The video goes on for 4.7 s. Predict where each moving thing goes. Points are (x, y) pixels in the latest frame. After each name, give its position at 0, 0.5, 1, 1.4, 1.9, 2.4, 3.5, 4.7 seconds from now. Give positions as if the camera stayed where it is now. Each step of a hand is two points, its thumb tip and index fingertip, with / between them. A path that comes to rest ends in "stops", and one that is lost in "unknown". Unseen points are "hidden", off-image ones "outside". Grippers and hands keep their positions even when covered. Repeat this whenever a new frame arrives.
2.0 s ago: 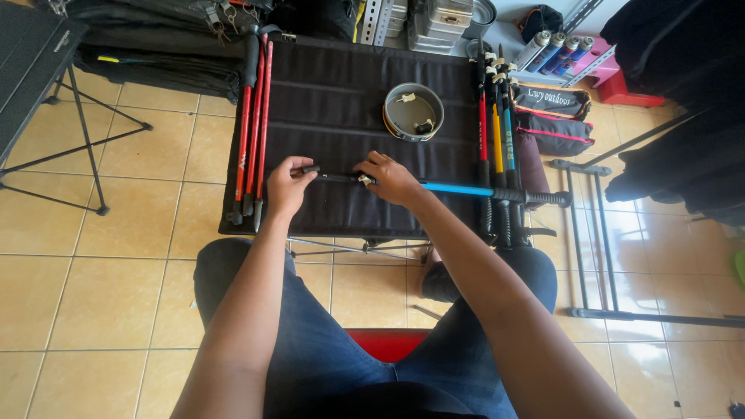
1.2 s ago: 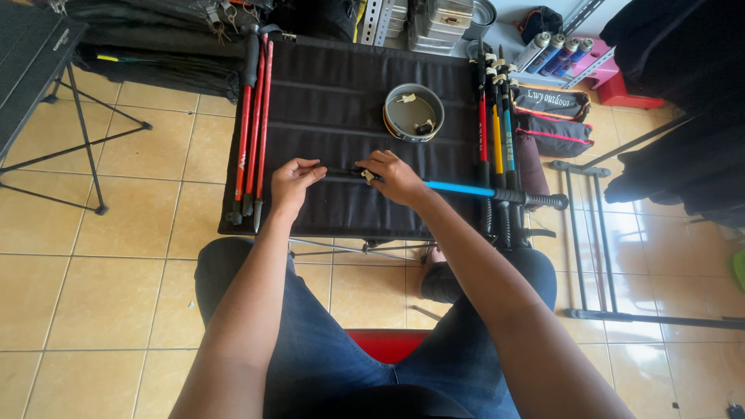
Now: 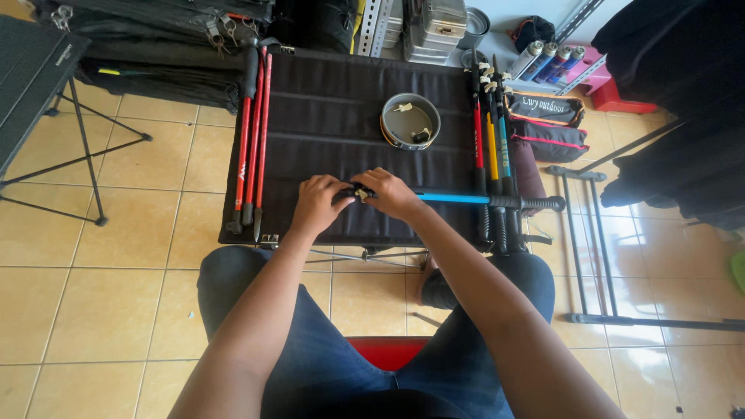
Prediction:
right hand: (364, 201)/(351, 180) (357, 215)/(355, 195) (363, 217)/(359, 192) (360, 204)/(362, 194) (365, 197)/(361, 194) (410, 134)/(412, 126) (359, 181)/(357, 174) (357, 188)/(358, 183)

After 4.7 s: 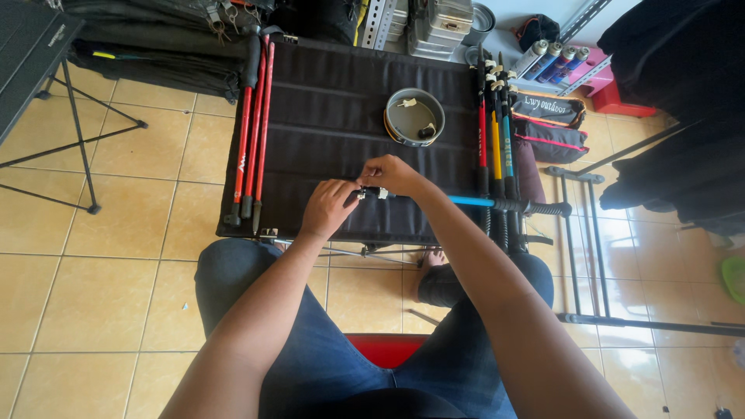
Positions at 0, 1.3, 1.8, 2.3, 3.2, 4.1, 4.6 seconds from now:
right hand: (360, 185)/(361, 180) (354, 164)/(364, 187) (362, 166)/(366, 184) (358, 180)/(364, 184) (359, 179)/(353, 165) stops

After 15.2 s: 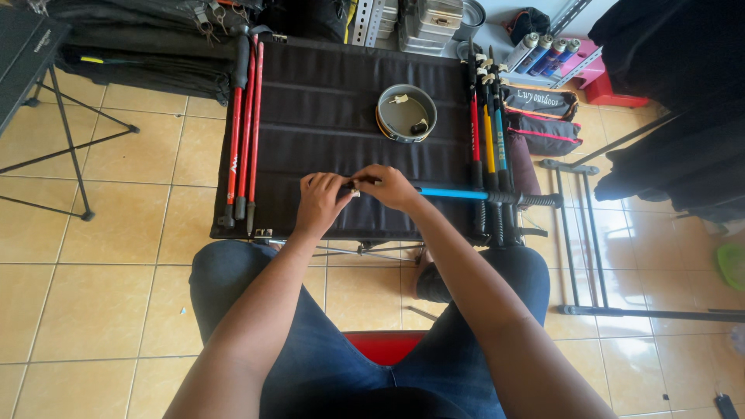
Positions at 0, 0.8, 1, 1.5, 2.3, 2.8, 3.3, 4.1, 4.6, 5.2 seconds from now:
right hand: (357, 185)/(352, 176) (353, 202)/(361, 185) (352, 204)/(360, 185) (350, 207)/(360, 183) (352, 206)/(362, 187) (351, 207)/(361, 188) (352, 202)/(362, 186) (351, 192)/(358, 187) (351, 199)/(358, 185) (354, 182)/(356, 179)

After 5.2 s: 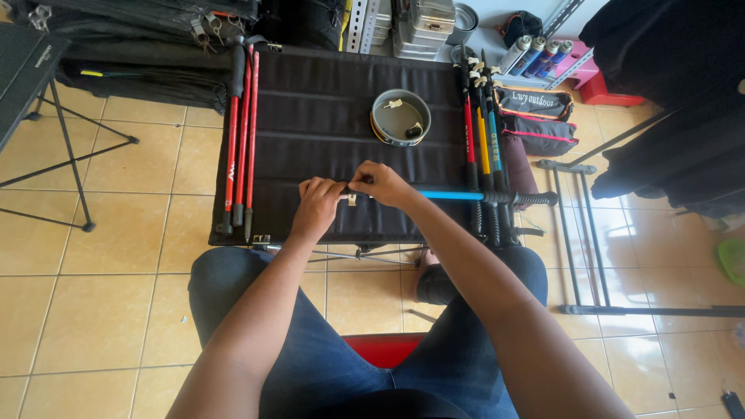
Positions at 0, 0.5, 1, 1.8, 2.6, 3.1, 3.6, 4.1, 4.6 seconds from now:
right hand: (350, 187)/(352, 184) (346, 189)/(358, 188) (349, 186)/(354, 186) (349, 185)/(352, 185) (350, 185)/(349, 186) (350, 187)/(354, 184) (350, 185)/(348, 184) (349, 187)/(351, 184) (354, 210)/(355, 178)

